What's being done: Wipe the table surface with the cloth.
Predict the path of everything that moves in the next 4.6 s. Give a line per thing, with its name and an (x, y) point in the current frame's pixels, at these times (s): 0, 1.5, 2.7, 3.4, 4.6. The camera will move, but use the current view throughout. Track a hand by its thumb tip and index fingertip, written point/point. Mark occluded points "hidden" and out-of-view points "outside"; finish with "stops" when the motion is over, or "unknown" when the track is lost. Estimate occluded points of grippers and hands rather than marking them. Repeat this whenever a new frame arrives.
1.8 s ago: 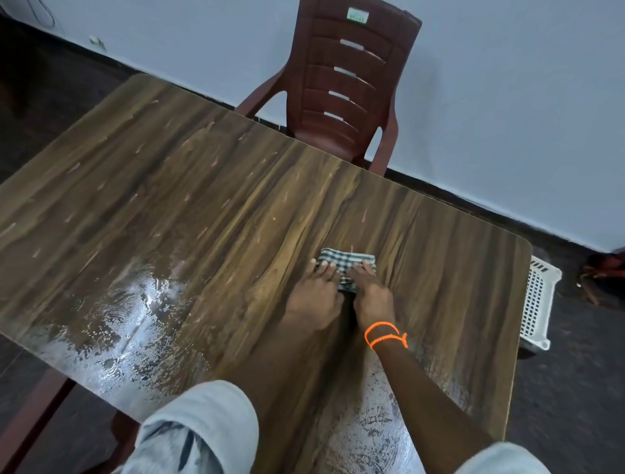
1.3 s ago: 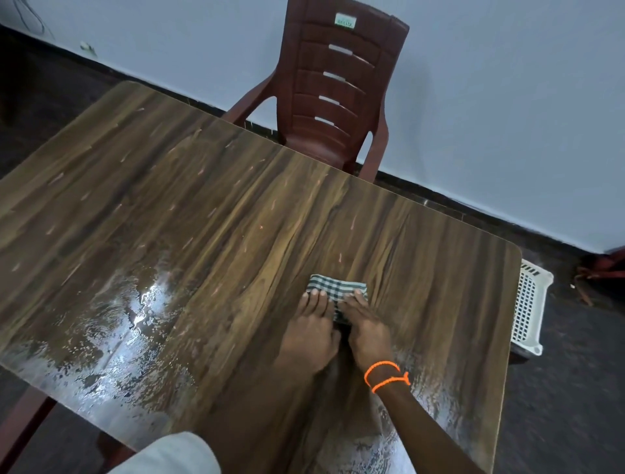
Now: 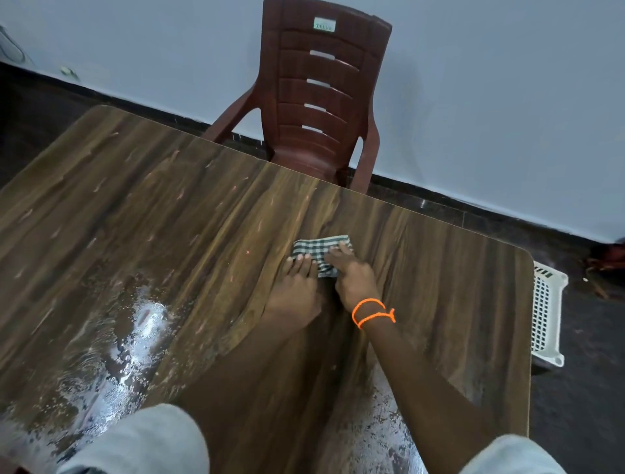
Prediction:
green and white checkered cloth: (322, 255) (368, 204) (323, 186) (321, 222) (267, 289)
left hand: (318, 295)/(312, 261) (364, 226)/(358, 203) (314, 206)/(313, 185) (312, 247)/(309, 221) (261, 330)/(257, 288)
right hand: (346, 277)/(326, 259) (388, 225)/(374, 205) (339, 203)/(325, 190) (340, 248)/(324, 228) (288, 319)/(271, 300)

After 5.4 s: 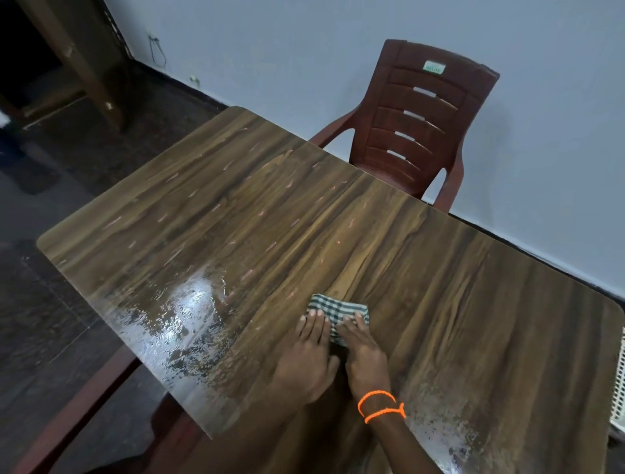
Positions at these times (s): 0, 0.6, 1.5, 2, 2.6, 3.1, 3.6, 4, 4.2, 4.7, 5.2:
green and white checkered cloth: (337, 317) (313, 322) (268, 370) (279, 368) (267, 423) (208, 407) (226, 398) (184, 401) (206, 403) (173, 372) (199, 349)
left hand: (335, 360)/(324, 324) (310, 361)/(302, 322) (267, 415)/(257, 376) (274, 409)/(265, 370) outside/(257, 424) (189, 459)/(198, 399) (200, 439)/(217, 388) (150, 441)/(175, 391) (174, 445)/(197, 393) (131, 403)/(164, 363) (159, 373)/(194, 338)
right hand: (355, 354)/(340, 327) (327, 356)/(314, 335) (283, 405)/(269, 383) (295, 396)/(283, 376) (288, 464)/(275, 433) (221, 443)/(208, 424) (233, 430)/(230, 403) (197, 438)/(185, 404) (222, 438)/(211, 405) (177, 419)/(174, 382) (196, 384)/(202, 355)

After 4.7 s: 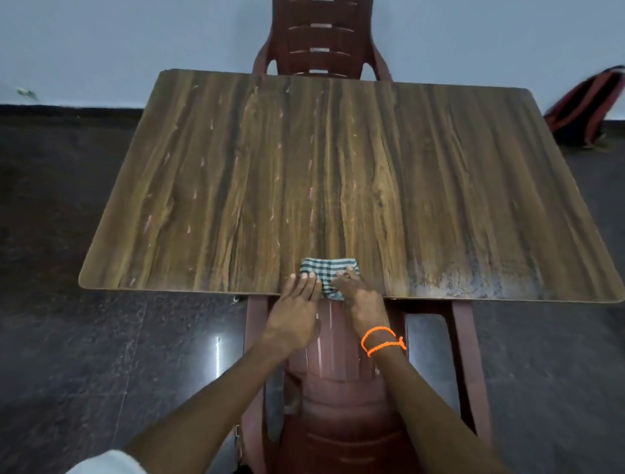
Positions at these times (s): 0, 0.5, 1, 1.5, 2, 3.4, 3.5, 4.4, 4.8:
green and white checkered cloth: (328, 276) (333, 249) (343, 263) (325, 230) (360, 217) (361, 190) (367, 182) (366, 154) (353, 157)
left hand: (317, 314)/(317, 275) (318, 284)/(322, 247) (338, 300)/(336, 259) (307, 268)/(316, 238) (341, 247)/(351, 214) (347, 216)/(355, 186) (352, 204)/(360, 177) (351, 155)/(356, 157) (339, 160)/(347, 157)
right hand: (355, 300)/(332, 284) (350, 272)/(336, 254) (360, 289)/(349, 270) (341, 255)/(334, 237) (374, 239)/(368, 223) (368, 215)/(368, 196) (369, 207)/(374, 186) (374, 174)/(372, 161) (357, 181)/(359, 164)

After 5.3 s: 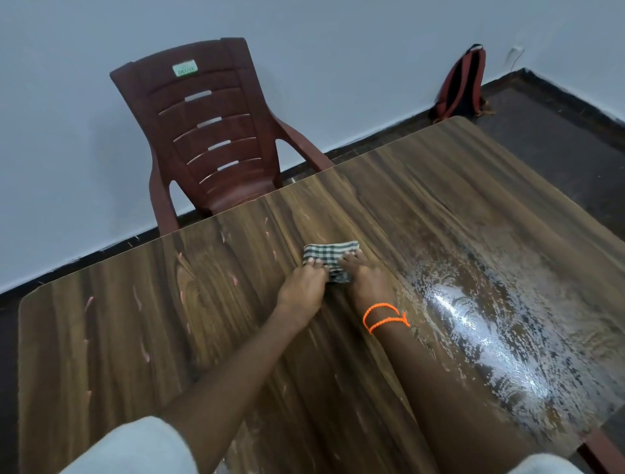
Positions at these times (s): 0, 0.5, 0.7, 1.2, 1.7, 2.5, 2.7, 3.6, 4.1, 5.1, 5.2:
green and white checkered cloth: (331, 260) (342, 240) (318, 238) (331, 218) (322, 227) (265, 217) (281, 227) (280, 245) (274, 274) (326, 327) (327, 318)
left hand: (318, 276)/(324, 274) (327, 246)/(330, 244) (304, 250)/(308, 250) (319, 226)/(322, 226) (316, 237)/(319, 237) (256, 226)/(259, 234) (275, 238)/(279, 236) (271, 264)/(277, 246) (260, 302)/(267, 274) (325, 384)/(322, 338) (325, 374)/(322, 326)
right hand: (353, 277)/(338, 263) (362, 256)/(349, 241) (338, 251)/(325, 238) (352, 232)/(338, 219) (346, 243)/(333, 230) (290, 225)/(274, 217) (307, 235)/(290, 226) (306, 256)/(290, 245) (301, 288)/(281, 276) (354, 338)/(337, 323) (351, 330)/(337, 315)

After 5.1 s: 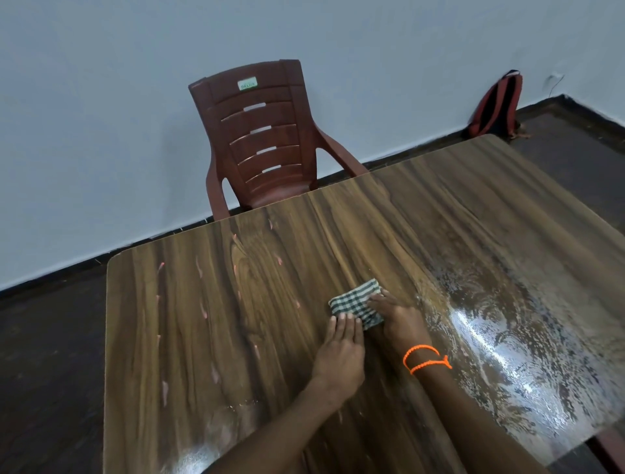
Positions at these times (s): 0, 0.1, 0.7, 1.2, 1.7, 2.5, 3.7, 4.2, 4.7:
green and white checkered cloth: (357, 305) (358, 297) (375, 342) (368, 363) (404, 377) (437, 448) outside outside (356, 410)
left hand: (355, 351)/(354, 313) (354, 343)/(355, 302) (368, 403)/(371, 354) (361, 422)/(357, 371) (389, 421)/(390, 376) outside/(429, 448) outside outside outside/(345, 424)
right hand: (381, 319)/(367, 304) (379, 311)/(367, 297) (407, 362)/(388, 342) (392, 386)/(376, 367) (428, 406)/(412, 381) outside/(448, 454) outside outside (390, 440)/(369, 412)

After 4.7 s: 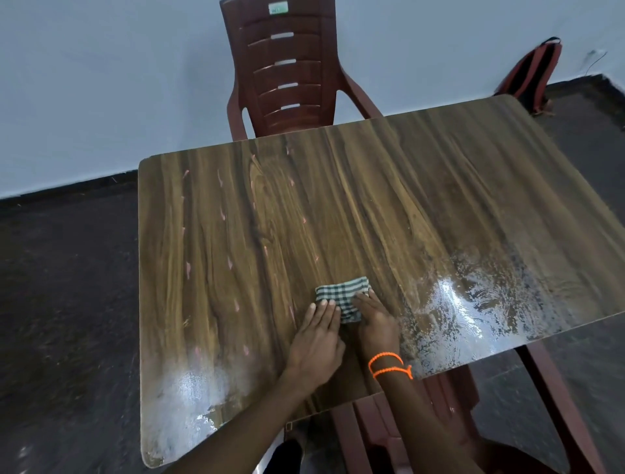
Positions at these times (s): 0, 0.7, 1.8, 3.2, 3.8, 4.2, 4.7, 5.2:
green and white checkered cloth: (343, 299) (338, 270) (301, 248) (290, 181) (304, 162) (294, 174) (296, 135) (304, 143)
left hand: (338, 339)/(332, 309) (337, 301)/(327, 276) (307, 273)/(293, 256) (291, 201)/(281, 191) (307, 179)/(296, 165) (301, 199)/(287, 178) (297, 151)/(287, 137) (313, 164)/(297, 146)
right hand: (366, 322)/(352, 303) (359, 295)/(347, 273) (324, 269)/(310, 254) (311, 193)/(298, 183) (323, 175)/(312, 164) (320, 185)/(304, 177) (315, 145)/(304, 137) (325, 155)/(313, 146)

